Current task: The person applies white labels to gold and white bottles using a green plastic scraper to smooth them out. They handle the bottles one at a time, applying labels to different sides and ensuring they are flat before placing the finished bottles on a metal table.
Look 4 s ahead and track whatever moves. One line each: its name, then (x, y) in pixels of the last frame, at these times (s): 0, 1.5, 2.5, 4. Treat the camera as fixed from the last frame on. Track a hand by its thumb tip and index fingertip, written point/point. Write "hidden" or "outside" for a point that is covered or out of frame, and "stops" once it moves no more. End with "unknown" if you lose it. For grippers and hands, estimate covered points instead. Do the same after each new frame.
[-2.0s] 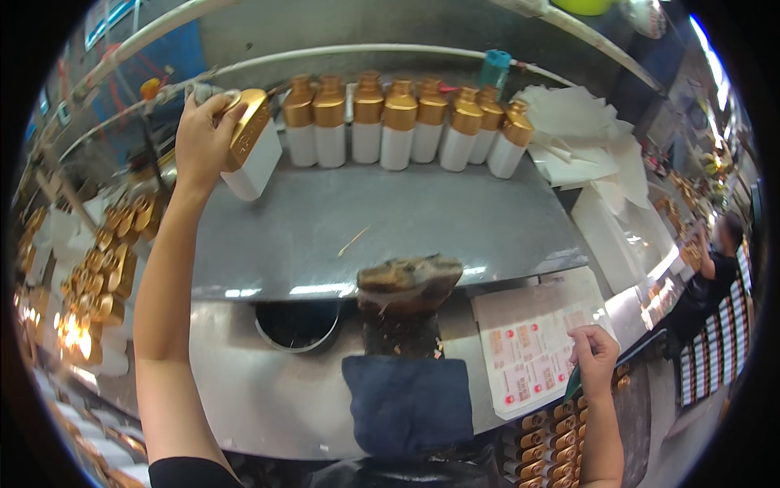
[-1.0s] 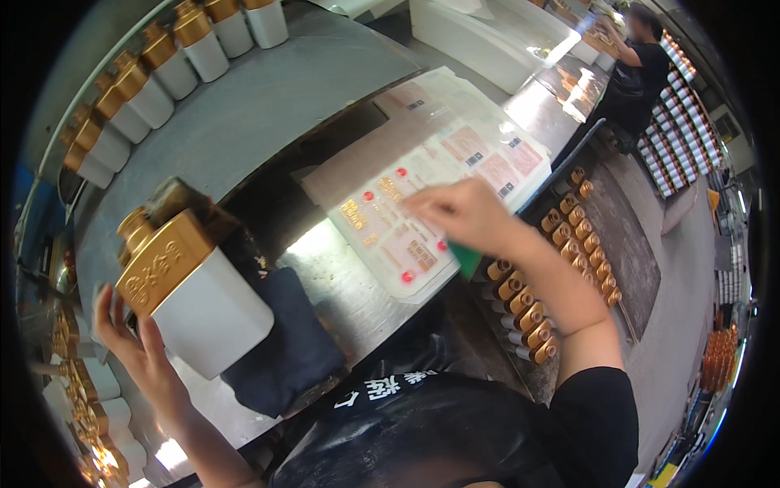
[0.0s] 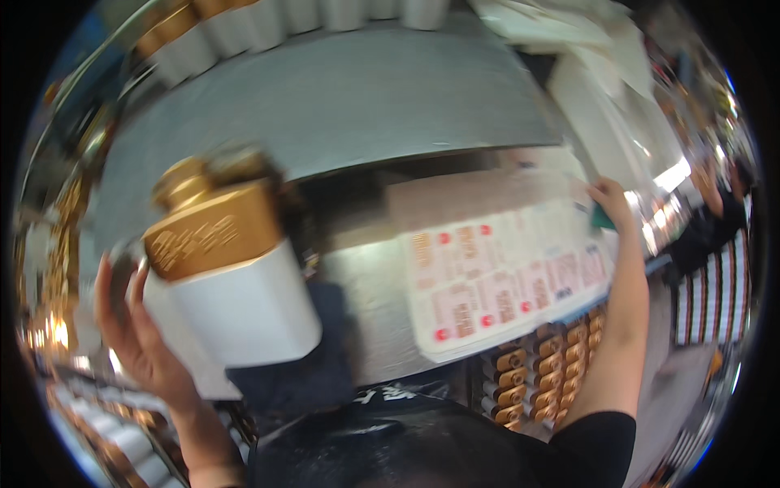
green plastic scraper: (601, 218) (339, 376) (350, 362) (343, 369)
label with text and barcode: (570, 190) (250, 312) (243, 310) (242, 310)
left hand: (129, 309)/(105, 258) (197, 288)/(157, 226) (173, 300)/(151, 236) (198, 311)/(161, 239)
right hand: (588, 188)/(596, 193) (288, 312)/(309, 216) (280, 281)/(307, 210) (277, 295)/(307, 222)

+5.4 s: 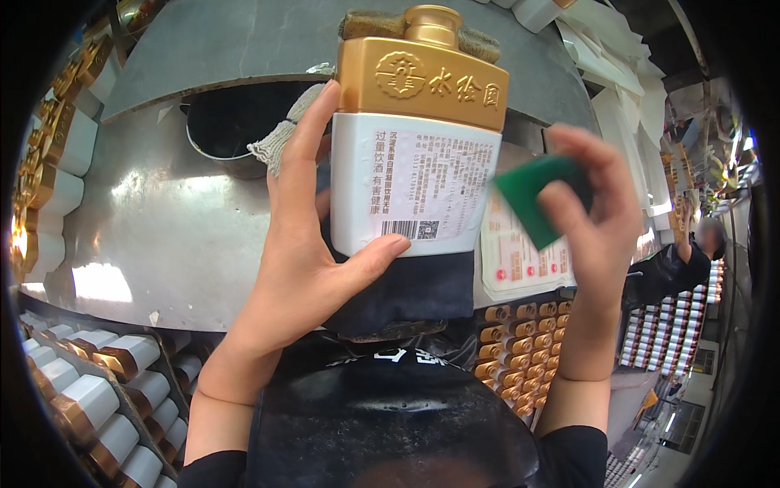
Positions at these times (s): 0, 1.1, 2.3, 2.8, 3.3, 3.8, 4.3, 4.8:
gold and white bottle: (414, 140) (405, 143) (413, 140) (462, 175) (380, 137) (324, 151) (303, 163) (318, 156)
green plastic scraper: (540, 195) (427, 262) (329, 379) (520, 269) (494, 222) (547, 273) (554, 263) (548, 266)
label with text and barcode: (427, 183) (422, 185) (409, 178) hidden hidden hidden hidden hidden
left hand: (407, 240)/(324, 98) (267, 156)/(279, 115) (325, 232)/(243, 102) (389, 245)/(415, 126) (361, 235)/(329, 122) (201, 143)/(194, 88) (187, 153)/(188, 109) (187, 161)/(198, 123)
right hand: (536, 192)/(537, 145) (492, 206)/(483, 186) (404, 373)/(407, 355) (516, 190)/(491, 167) (484, 155)/(471, 120) (549, 228)/(541, 211) (554, 224)/(542, 198) (547, 223)/(537, 202)

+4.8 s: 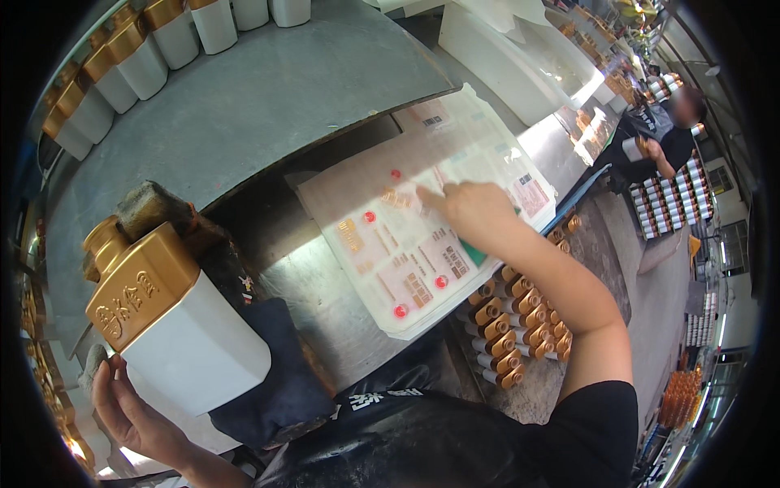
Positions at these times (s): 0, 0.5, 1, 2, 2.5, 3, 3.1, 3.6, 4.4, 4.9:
gold and white bottle: (179, 317) (187, 315) (195, 300) (171, 322) (176, 318) (174, 319) (176, 317) (174, 321) (181, 314) (176, 323)
green plastic scraper: (473, 253) (434, 164) (423, 349) (286, 368) (311, 385) (309, 384) (299, 377) (297, 382) (298, 390) (296, 389)
label with red logo: (402, 195) (385, 161) (336, 247) (207, 345) (210, 343) (212, 346) (213, 344) (209, 344) (211, 332) (211, 336)
left hand: (112, 384)/(101, 359) (131, 392)/(129, 374) (239, 376)/(137, 323) (150, 341)/(94, 290) (184, 370)/(107, 306) (185, 374)/(108, 307) (190, 373)/(111, 308) (173, 369)/(110, 310) (189, 353)/(198, 321) (192, 355)/(200, 328)
right hand: (446, 208)/(423, 192) (395, 152)/(389, 135) (360, 265)/(373, 258) (206, 324)/(227, 221) (240, 342)/(224, 233) (238, 345)/(223, 237) (238, 338)/(225, 234) (222, 328)/(220, 236) (289, 381)/(305, 364) (287, 379)/(305, 365)

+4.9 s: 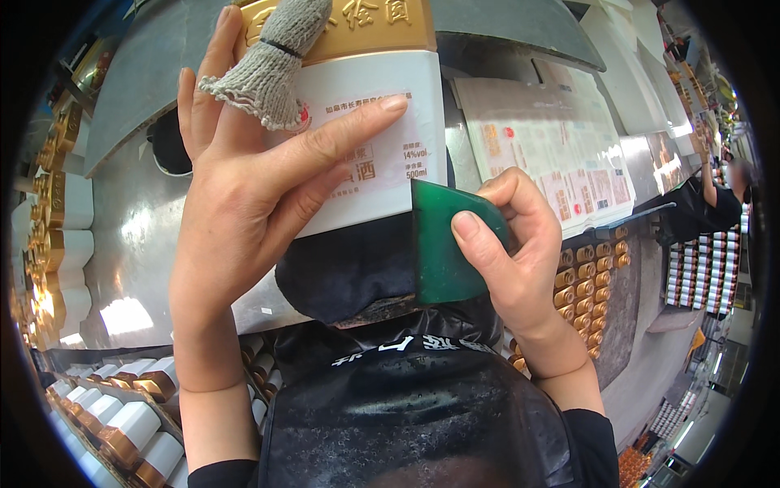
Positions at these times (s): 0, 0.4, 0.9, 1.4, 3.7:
label with red logo: (366, 145) (366, 144) (365, 144) (362, 144) (349, 147)
left hand: (333, 154)/(392, 111) (329, 152)/(387, 110) (320, 150)/(379, 108) (318, 149)/(374, 106) (309, 123)/(224, 40)

